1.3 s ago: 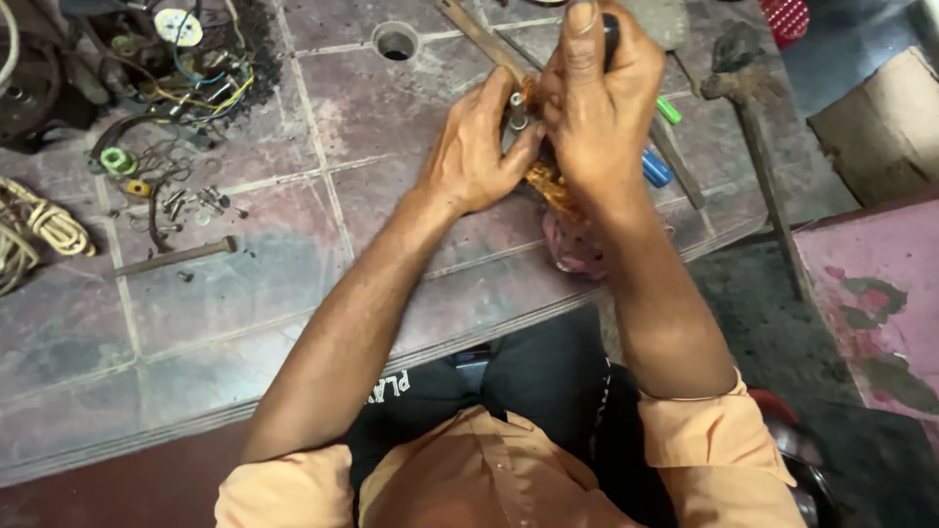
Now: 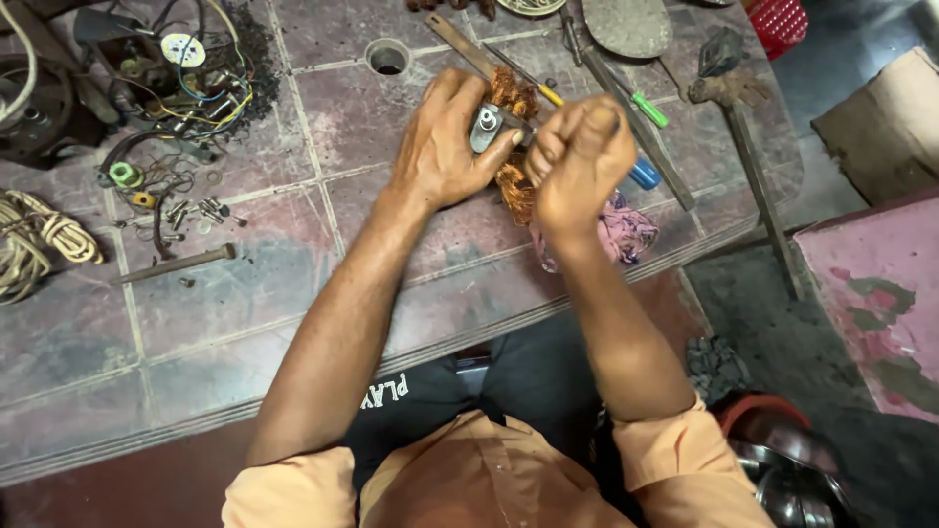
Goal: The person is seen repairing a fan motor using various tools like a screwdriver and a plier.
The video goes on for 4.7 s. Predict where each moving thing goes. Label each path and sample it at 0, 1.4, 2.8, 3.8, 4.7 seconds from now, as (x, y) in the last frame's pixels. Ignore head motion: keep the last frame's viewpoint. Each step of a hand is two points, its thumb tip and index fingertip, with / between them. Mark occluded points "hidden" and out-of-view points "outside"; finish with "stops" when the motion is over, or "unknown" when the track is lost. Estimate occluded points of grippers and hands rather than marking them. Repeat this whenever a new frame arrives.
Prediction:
small metal fan motor with copper windings: (496, 128) (459, 93) (485, 140) (477, 136) (478, 133)
black-handled screwdriver: hidden (571, 313) (618, 187) (545, 82) (582, 284)
left hand: (512, 134)/(485, 90) (476, 84)/(441, 77) (499, 144)/(463, 117) (495, 142)/(471, 108) (492, 134)/(460, 103)
right hand: (601, 110)/(569, 134) (667, 290)/(615, 305) (717, 192)/(643, 187) (579, 17)/(540, 76) (656, 331)/(582, 289)

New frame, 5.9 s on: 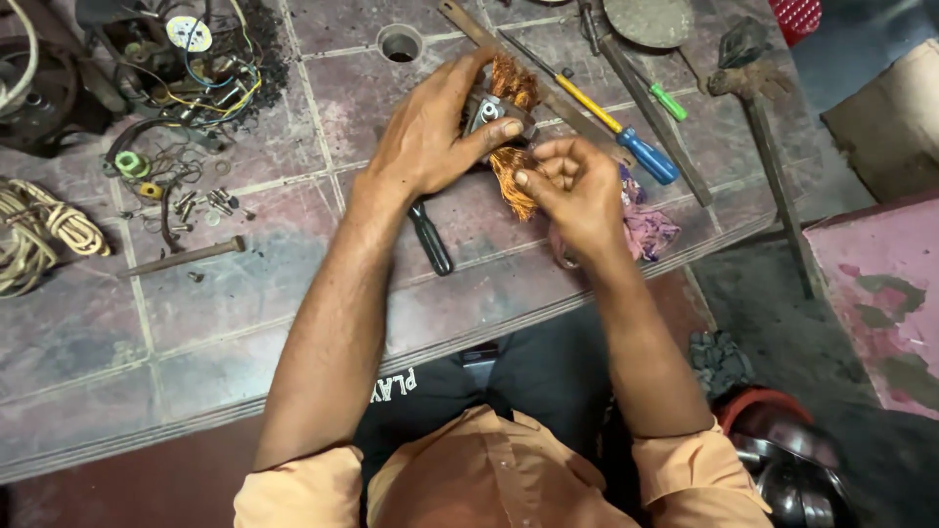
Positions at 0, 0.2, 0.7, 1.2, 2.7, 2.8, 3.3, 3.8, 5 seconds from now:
bundle of copper wire strands: (514, 179) (514, 180) (514, 179) (525, 174) (516, 192) (518, 190) (513, 186) (509, 198) (455, 196)
left hand: (519, 130)/(486, 44) (518, 129)/(487, 49) (516, 126)/(486, 52) (521, 130)/(488, 54) (509, 171)/(484, 22) (521, 171)/(483, 11) (506, 193)/(479, 21) (501, 198)/(487, 36) (438, 64)/(434, 14)
right hand: (522, 176)/(540, 152) (525, 179)/(527, 170) (534, 163)/(534, 159) (559, 155)/(562, 141) (525, 166)/(535, 156) (535, 157)/(545, 148) (532, 159)/(540, 144) (523, 176)/(514, 149) (499, 142)/(495, 156)

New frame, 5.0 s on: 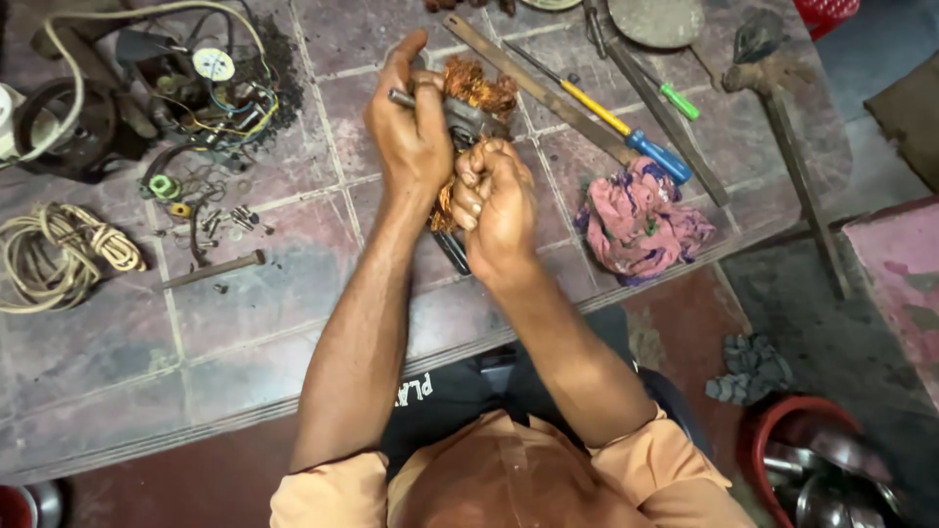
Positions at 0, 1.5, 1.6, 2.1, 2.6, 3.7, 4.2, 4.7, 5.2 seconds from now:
small metal fan motor with copper windings: (469, 120) (414, 65) (432, 94) (448, 104) (445, 108) (439, 103) (457, 108) (467, 116) (470, 123)
bundle of copper wire strands: (448, 205) (503, 180) (494, 166) (516, 172) (541, 213) stops
left hand: (423, 79)/(417, 31) (369, 30)/(364, 7) (398, 58)/(390, 18) (424, 66)/(421, 30) (451, 71)/(427, 5) (453, 78)/(432, 31) (446, 77)/(425, 16) (452, 86)/(428, 10) (452, 88)/(438, 12)
right hand: (488, 151)/(484, 164) (546, 228)/(541, 253) (545, 196)/(539, 215) (582, 183)/(560, 169) (536, 170)/(561, 115) (468, 134)/(466, 130) (480, 130)/(484, 119) (468, 171)/(469, 155) (464, 196)/(463, 183)

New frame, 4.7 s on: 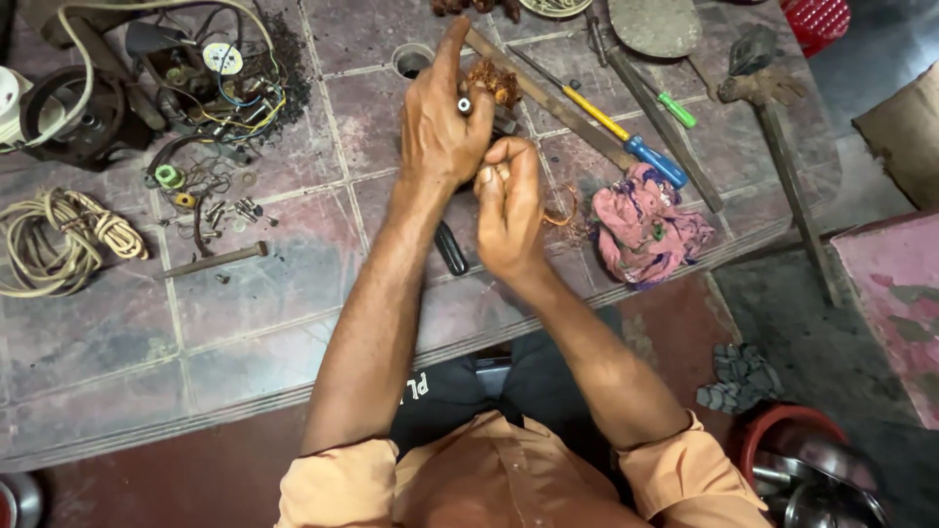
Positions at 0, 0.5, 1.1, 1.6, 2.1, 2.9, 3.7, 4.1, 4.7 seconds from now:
small metal fan motor with copper windings: (491, 117) (494, 123) (470, 104) (455, 89) stops
bundle of copper wire strands: (560, 216) (560, 216) (524, 175) (554, 195) (554, 208) (519, 166) (554, 141) (599, 124) (568, 109)
left hand: (476, 89)/(457, 15) (475, 91)/(466, 17) (451, 48)/(452, 7) (431, 143)/(385, 65) (552, 227)/(530, 186) (538, 258)/(551, 237) (460, 179)/(452, 179) (467, 145)/(466, 149) (490, 146)/(496, 136)
right hand: (489, 172)/(490, 156) (484, 196)/(483, 183) (541, 216)/(534, 191) (690, 156)/(684, 138) (591, 210)/(598, 184) (509, 178)/(520, 156) (549, 169)/(558, 161) (601, 111)/(582, 102) (554, 123)/(550, 93)

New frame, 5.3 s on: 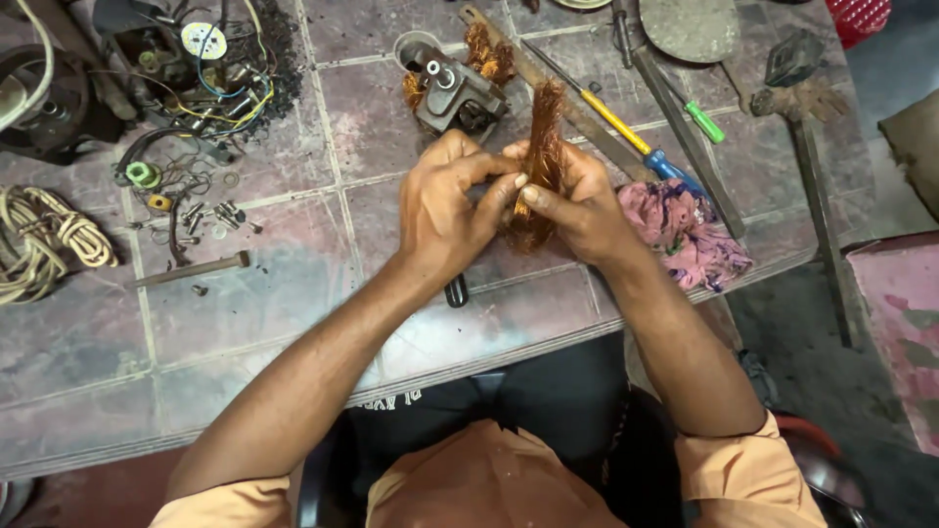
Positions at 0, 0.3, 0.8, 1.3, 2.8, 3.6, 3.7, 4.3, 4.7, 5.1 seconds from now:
bundle of copper wire strands: (540, 166) (541, 168) (501, 190) (488, 195) (547, 195) (568, 216) (584, 217) (544, 204) (562, 199) (576, 211)
left hand: (517, 180)/(510, 166) (510, 177)/(504, 168) (550, 189)/(536, 154) (409, 114)/(448, 162) (539, 208)/(528, 177) (561, 232)/(528, 212) (570, 245)/(541, 218) (548, 224)/(523, 209) (555, 220)/(532, 190) (566, 224)/(548, 202)
right hand: (523, 192)/(510, 151) (522, 184)/(512, 162) (495, 197)/(495, 181) (493, 223)/(491, 203) (570, 171)/(583, 218) (631, 150)/(562, 125) (604, 154)/(555, 171) (574, 199)/(572, 180) (546, 233)/(554, 182) (575, 195)/(566, 235)

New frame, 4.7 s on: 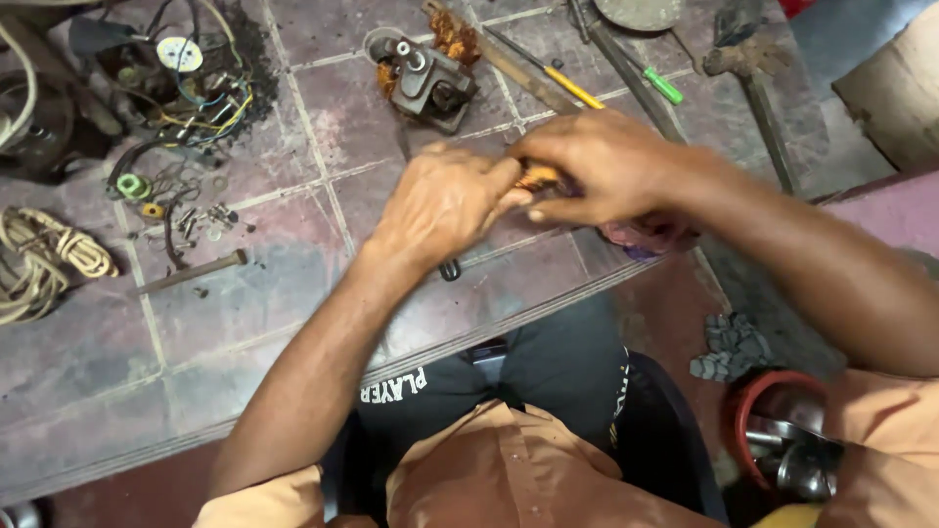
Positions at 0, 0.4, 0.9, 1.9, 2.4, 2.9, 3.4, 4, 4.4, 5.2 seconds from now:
bundle of copper wire strands: (534, 179) (549, 189) (524, 194) (530, 188) (536, 205) (567, 198) (532, 191) (525, 185) (566, 196) (533, 195)
left hand: (530, 200)/(506, 175) (540, 202)/(521, 182) (523, 211)/(511, 205) (520, 197)/(508, 185) (530, 201)/(544, 226) (545, 212)/(527, 192) (533, 214)/(509, 198) (514, 190)/(528, 211) (546, 212)/(522, 191) (529, 201)/(526, 211)
right hand: (523, 213)/(525, 165) (546, 176)/(543, 217) (542, 201)/(552, 183) (541, 205)/(549, 211) (545, 191)/(555, 170) (551, 175)/(551, 202) (540, 210)/(547, 203) (520, 200)/(533, 169) (559, 139)/(539, 176) (549, 194)/(561, 175)

